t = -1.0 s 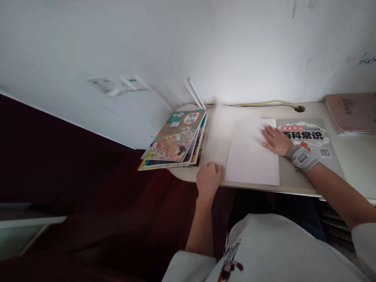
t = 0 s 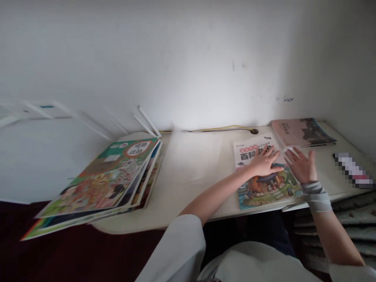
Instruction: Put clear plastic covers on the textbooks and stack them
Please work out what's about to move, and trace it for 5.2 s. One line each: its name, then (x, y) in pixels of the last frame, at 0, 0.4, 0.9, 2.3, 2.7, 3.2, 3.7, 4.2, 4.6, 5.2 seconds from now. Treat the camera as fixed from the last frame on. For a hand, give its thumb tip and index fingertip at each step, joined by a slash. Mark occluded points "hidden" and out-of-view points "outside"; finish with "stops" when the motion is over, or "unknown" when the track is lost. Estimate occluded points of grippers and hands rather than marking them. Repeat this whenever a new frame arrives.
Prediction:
white illustrated encyclopedia book: (263, 174) (260, 176) (257, 188) (259, 183) (258, 183) (258, 183) (259, 181) stops
left hand: (284, 171)/(280, 153) (260, 149)/(255, 139) (231, 158)/(221, 163) (261, 193)/(258, 173) (266, 201)/(262, 181) (249, 184)/(245, 168) (229, 163)/(222, 157) (226, 155)/(226, 153) (228, 152)/(226, 156) (253, 152)/(252, 155)
right hand: (309, 153)/(295, 142) (277, 191)/(273, 178) (284, 165)/(290, 162) (280, 152)/(281, 150) (280, 151)/(280, 149) (250, 188)/(251, 171) (273, 166)/(275, 158) (262, 160)/(261, 154) (256, 154)/(255, 151) (258, 153)/(257, 155)

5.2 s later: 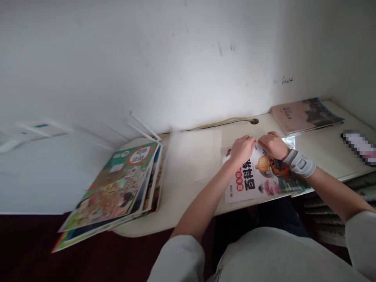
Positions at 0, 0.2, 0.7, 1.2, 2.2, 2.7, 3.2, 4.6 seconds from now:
white illustrated encyclopedia book: (264, 170) (266, 169) (264, 170) (265, 171) (264, 172) (301, 122) (303, 116) (306, 113)
left hand: (255, 142)/(255, 145) (244, 143)/(244, 148) (227, 150)/(227, 152) (233, 147)/(231, 153) (234, 199)/(234, 188) (270, 148)/(266, 140) (285, 132)/(280, 130) (285, 136)/(279, 124)
right hand: (260, 143)/(259, 144) (271, 140)/(273, 142) (281, 139)/(285, 142) (270, 151)/(270, 143) (280, 151)/(278, 144) unknown

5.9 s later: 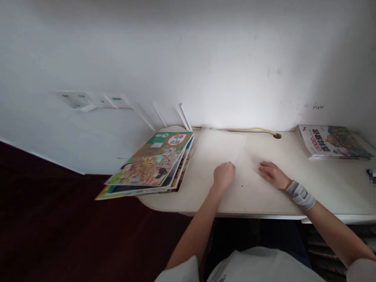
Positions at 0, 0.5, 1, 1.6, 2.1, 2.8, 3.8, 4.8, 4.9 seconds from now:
clear plastic book cover: (220, 155) (270, 167) (242, 168) (250, 161) (252, 172) (253, 171) (257, 168) stops
green textbook: (155, 158) (155, 158) (155, 158) (155, 158) (155, 158) (156, 159) (174, 115) (232, 167) (234, 168)
left hand: (231, 166)/(231, 172) (268, 161)/(266, 165) (199, 178)/(198, 180) (210, 174)/(212, 174) (209, 178)/(207, 174) (176, 167)/(175, 165) (164, 102)/(162, 103) (221, 156)/(218, 152) (220, 158)/(214, 152)
right hand: (261, 174)/(258, 170) (294, 150)/(293, 145) (269, 181)/(266, 167) (297, 175)/(289, 165) (301, 195)/(294, 186) (303, 194)/(302, 183) (295, 194)/(295, 184) (295, 195)/(292, 186) (295, 195)/(292, 186)

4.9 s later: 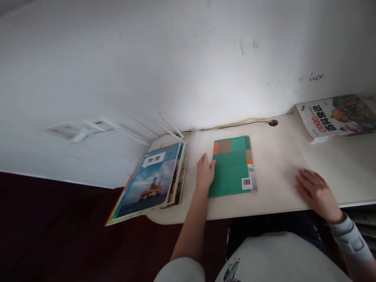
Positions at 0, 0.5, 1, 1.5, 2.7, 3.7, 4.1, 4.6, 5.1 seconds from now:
green textbook: (233, 166) (233, 166) (229, 166) (243, 163) (245, 163) (250, 166) stops
left hand: (214, 160)/(208, 154) (219, 163)/(214, 160) (250, 186)/(231, 165) (272, 182)/(279, 178) (282, 182)/(285, 178) (273, 137)/(276, 131) (273, 132)/(272, 134) (273, 129)/(269, 130) (268, 135)/(267, 134)
right hand: (299, 187)/(295, 178) (290, 175)/(289, 166) (289, 175)/(289, 165) (290, 174)/(288, 163) (298, 171)/(295, 160) (292, 172)/(289, 165) stops

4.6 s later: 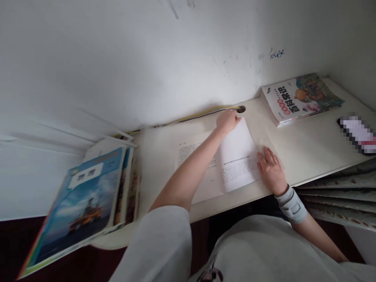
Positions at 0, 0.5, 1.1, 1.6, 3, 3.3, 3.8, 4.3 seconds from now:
green textbook: (216, 162) (217, 163) (219, 160) (216, 159) (216, 159) (217, 159) (219, 158) (224, 157)
left hand: (240, 118)/(236, 119) (237, 125)/(236, 124) (243, 118)/(241, 120) (233, 165)/(222, 149) (239, 185)/(241, 165) (235, 180)/(244, 164) (241, 175)/(251, 166) (245, 174)/(256, 164)
right hand: (259, 163)/(258, 155) (259, 163)/(257, 155) (254, 166)/(257, 155) (254, 166)/(261, 151) (265, 167)/(270, 151) stops

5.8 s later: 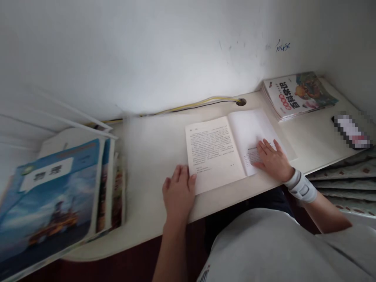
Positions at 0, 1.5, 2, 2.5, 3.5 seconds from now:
green textbook: (229, 150) (224, 155) (224, 155) (226, 159) (228, 156)
left hand: (190, 176)/(185, 167) (180, 188)/(181, 174) (179, 189)/(181, 175) (181, 187)/(182, 174) (182, 189)/(183, 174)
right hand: (254, 162)/(256, 147) (252, 161)/(250, 150) (249, 167)/(246, 155) (241, 148)/(242, 135) (243, 146)/(249, 132)

